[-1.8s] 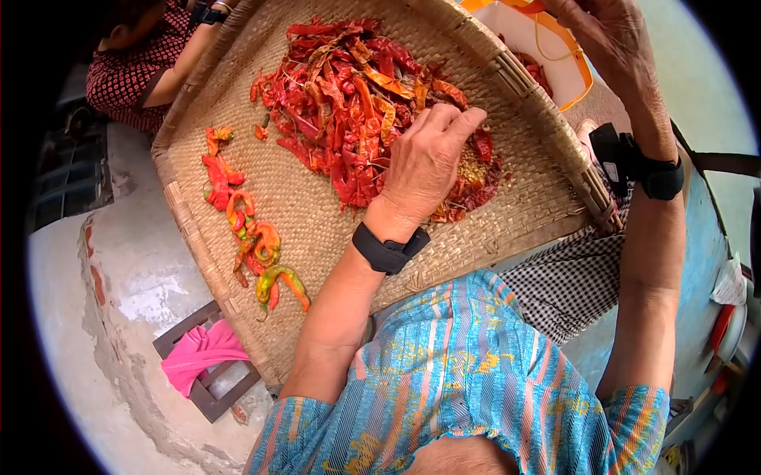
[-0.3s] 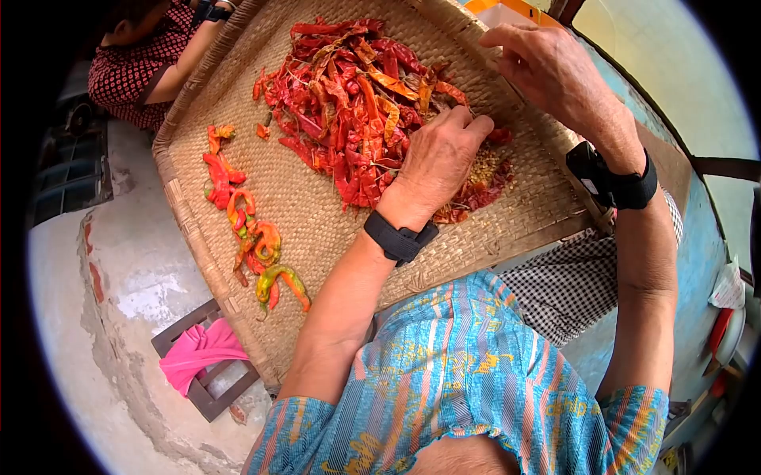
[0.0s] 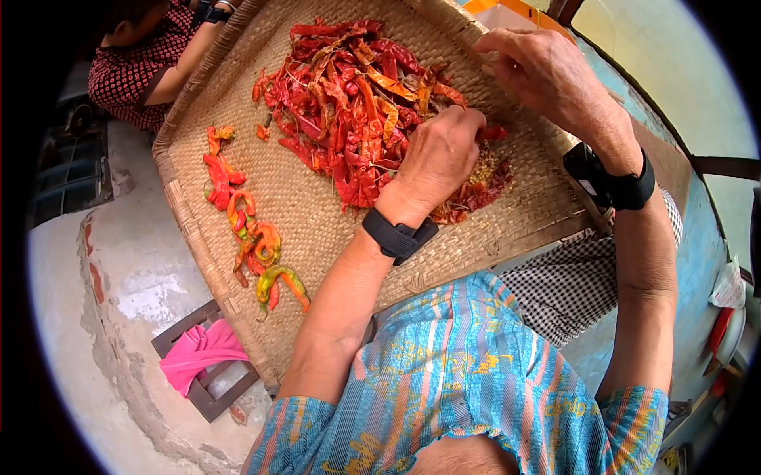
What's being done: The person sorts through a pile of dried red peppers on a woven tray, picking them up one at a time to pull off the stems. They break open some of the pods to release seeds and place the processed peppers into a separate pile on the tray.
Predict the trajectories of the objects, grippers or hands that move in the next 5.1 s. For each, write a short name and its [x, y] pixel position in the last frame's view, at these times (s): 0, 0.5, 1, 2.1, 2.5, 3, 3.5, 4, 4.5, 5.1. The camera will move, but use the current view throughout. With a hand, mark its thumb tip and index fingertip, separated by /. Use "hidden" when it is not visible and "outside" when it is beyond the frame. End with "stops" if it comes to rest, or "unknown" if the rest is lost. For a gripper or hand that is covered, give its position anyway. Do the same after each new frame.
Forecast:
short red dried pepper: [490, 133] [454, 70] hidden hidden hidden hidden hidden hidden hidden hidden
dark red dried pepper: hidden hidden hidden [459, 110] [532, 11] hidden hidden hidden hidden hidden
small red-orange dried pepper piece: hidden hidden hidden [446, 217] [446, 217] [446, 217] [446, 217] [455, 215] [459, 213] [442, 126]
left hand: [470, 134]/[478, 117] [463, 99]/[459, 81] [477, 208]/[473, 185] [452, 139]/[446, 124] [390, 169]/[385, 145] [385, 218]/[354, 164] [430, 168]/[434, 132] [445, 215]/[449, 184] [441, 217]/[454, 193] [440, 143]/[433, 130]
right hand: [492, 60]/[482, 45] [449, 90]/[459, 74] outside [443, 109]/[455, 95] outside [547, 12]/outside [535, 14]/[537, 5] [508, 39]/[512, 33] [508, 41]/[512, 36] [442, 144]/[441, 118]

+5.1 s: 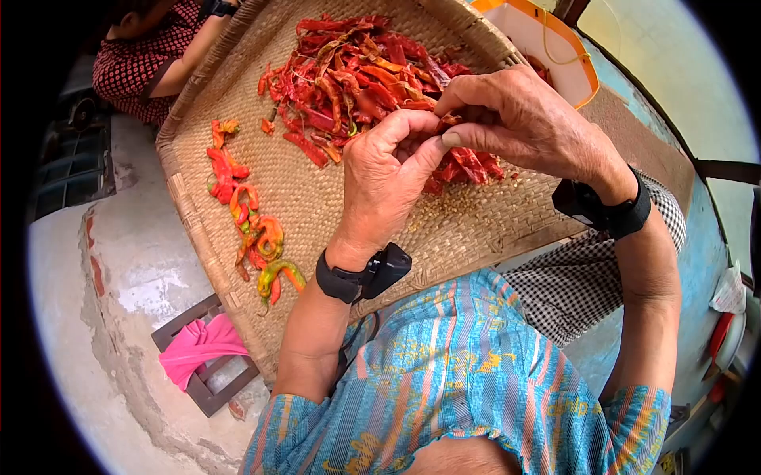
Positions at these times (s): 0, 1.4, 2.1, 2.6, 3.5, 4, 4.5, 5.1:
small red-orange dried pepper piece: [449, 120] [427, 116] hidden hidden hidden hidden hidden hidden
brown dried pepper: hidden hidden hidden [417, 155] outside hidden hidden hidden
orange dried pepper with stem: hidden hidden hidden hidden [386, 191] [410, 164] [499, 19] hidden
left hand: [446, 137]/[439, 125] [446, 137]/[438, 121] [384, 170]/[388, 160] [415, 156]/[411, 157] [377, 197]/[378, 188] [403, 162]/[396, 147] [378, 158]/[377, 142] [389, 161]/[380, 150]
right hand: [449, 139]/[448, 113] [437, 120]/[440, 102] [524, 14]/[525, 7] [441, 147]/[438, 113] outside [431, 175]/[429, 139] [502, 14]/[503, 44] [431, 136]/[433, 119]

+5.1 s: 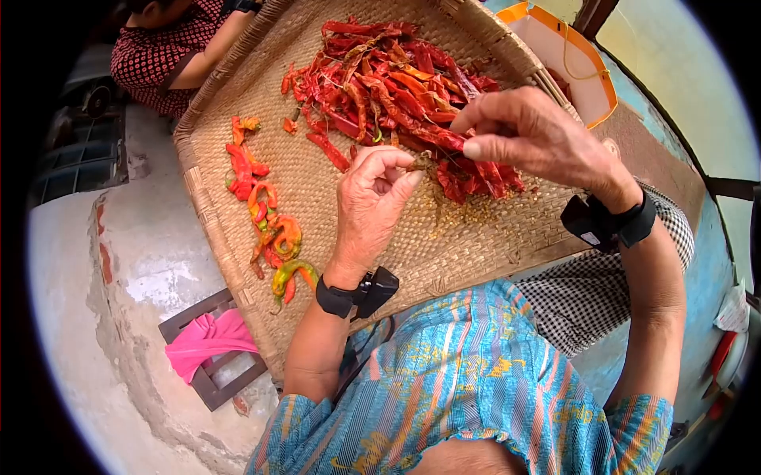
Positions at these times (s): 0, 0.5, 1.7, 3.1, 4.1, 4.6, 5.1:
thin yellow-brown dried pepper: [421, 160] [526, 20] hidden hidden hidden hidden hidden
pale orange dried pepper: hidden hidden hidden hidden [465, 108] [435, 118] hidden
left hand: [416, 169]/[408, 158] [431, 179]/[419, 166] [375, 162]/[371, 143] [391, 177]/[388, 167] [444, 122]/[456, 109] [451, 129]/[449, 107] [433, 137]/[431, 117]
right hand: [462, 149]/[463, 131] [559, 21]/[548, 18] [472, 132]/[478, 127] [514, 75]/[511, 60] [555, 36]/[555, 17] [469, 147]/[459, 113] [575, 12]/[544, 14]

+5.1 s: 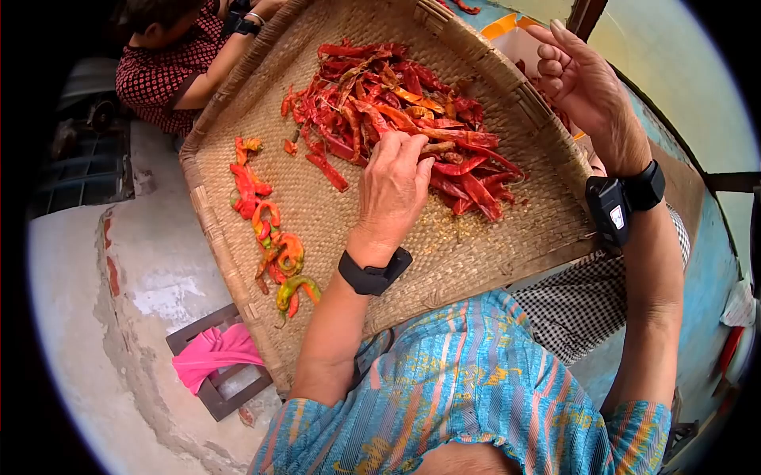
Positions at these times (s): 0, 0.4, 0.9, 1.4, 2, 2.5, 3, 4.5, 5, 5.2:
brownish dried pepper: [438, 147] [446, 146] [534, 19] hidden hidden hidden hidden hidden hidden hidden
orange-brown dried pepper: hidden hidden hidden [464, 139] [494, 79] hidden hidden hidden hidden hidden
slender red dried pepper: hidden hidden [473, 140] [473, 140] [473, 140] [480, 145] [485, 115] hidden hidden hidden
red-brown dried pepper: hidden hidden hidden hidden hidden hidden hidden [472, 164] [471, 140] [461, 128]
left hand: [423, 156]/[421, 137] [428, 149]/[426, 141] [445, 177]/[446, 155] [461, 151]/[446, 127] [458, 143]/[456, 134] [463, 156]/[467, 144] [459, 151]/[456, 143] [444, 170]/[441, 152] [451, 157]/[449, 147] [457, 144]/[452, 132]
right hand: [553, 22]/[524, 27] [451, 150]/[447, 126] [556, 17]/[570, 37] [473, 140]/[476, 126] [506, 64]/[503, 58] [516, 68]/[512, 56] [460, 140]/[460, 126] [546, 59]/[543, 37] [472, 148]/[473, 126] [470, 136]/[474, 130]

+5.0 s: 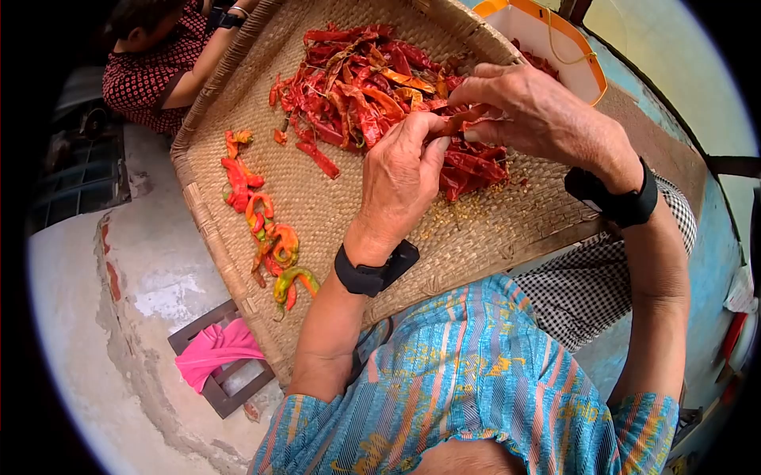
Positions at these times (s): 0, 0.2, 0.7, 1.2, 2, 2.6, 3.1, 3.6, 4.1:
red-brown dried pepper: [464, 118] [452, 105] hidden hidden hidden hidden hidden hidden hidden
broad red dried pepper: hidden hidden hidden hidden hidden hidden [473, 156] [440, 139] [449, 134]
left hand: [443, 136]/[440, 126] [448, 122]/[442, 110] [448, 119]/[446, 105] [435, 121]/[439, 108] [462, 131]/[463, 116] [446, 162]/[453, 144] [443, 160]/[446, 144] [446, 154]/[437, 128] [442, 149]/[433, 143]
right hand: [465, 125]/[465, 103] [461, 113]/[466, 106] [468, 109]/[461, 94] [464, 128]/[465, 112] [488, 119]/[483, 92] outside [493, 91]/[484, 74] [501, 57]/[505, 51] [496, 64]/[499, 55]

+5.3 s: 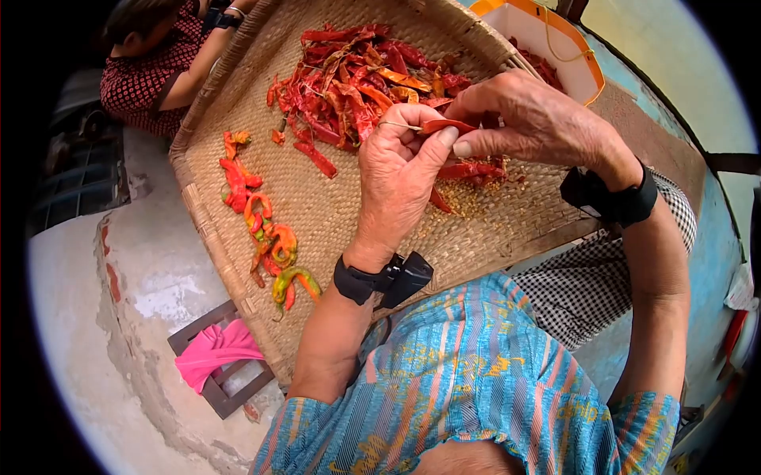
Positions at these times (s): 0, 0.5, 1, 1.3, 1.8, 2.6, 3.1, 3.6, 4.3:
red dried pepper with stem: [446, 126] [562, 40] hidden hidden hidden hidden hidden hidden hidden
dark red dried pepper: [468, 171] [470, 166] [447, 143] [466, 113] hidden hidden hidden hidden hidden
bright red dried pepper: hidden hidden hidden hidden hidden [433, 134] [422, 138] [483, 25] hidden
red dried pepper with broken end: hidden hidden [465, 172] [465, 172] [465, 172] [465, 172] [465, 172] [466, 178] [466, 156]
left hand: [450, 123]/[443, 113] [441, 173]/[440, 157] [431, 155]/[426, 140] [395, 163]/[394, 142] [411, 153]/[408, 144] [420, 157]/[430, 147] [427, 147]/[419, 132] [446, 161]/[454, 144] [440, 144]/[439, 137]
right hand: [451, 147]/[453, 115] [555, 15]/[563, 0] [474, 127]/[482, 123] [487, 93]/[494, 95] [479, 96]/[464, 65] [543, 5]/outside [479, 90]/[477, 65] [500, 47]/[500, 36] [484, 122]/[470, 107]

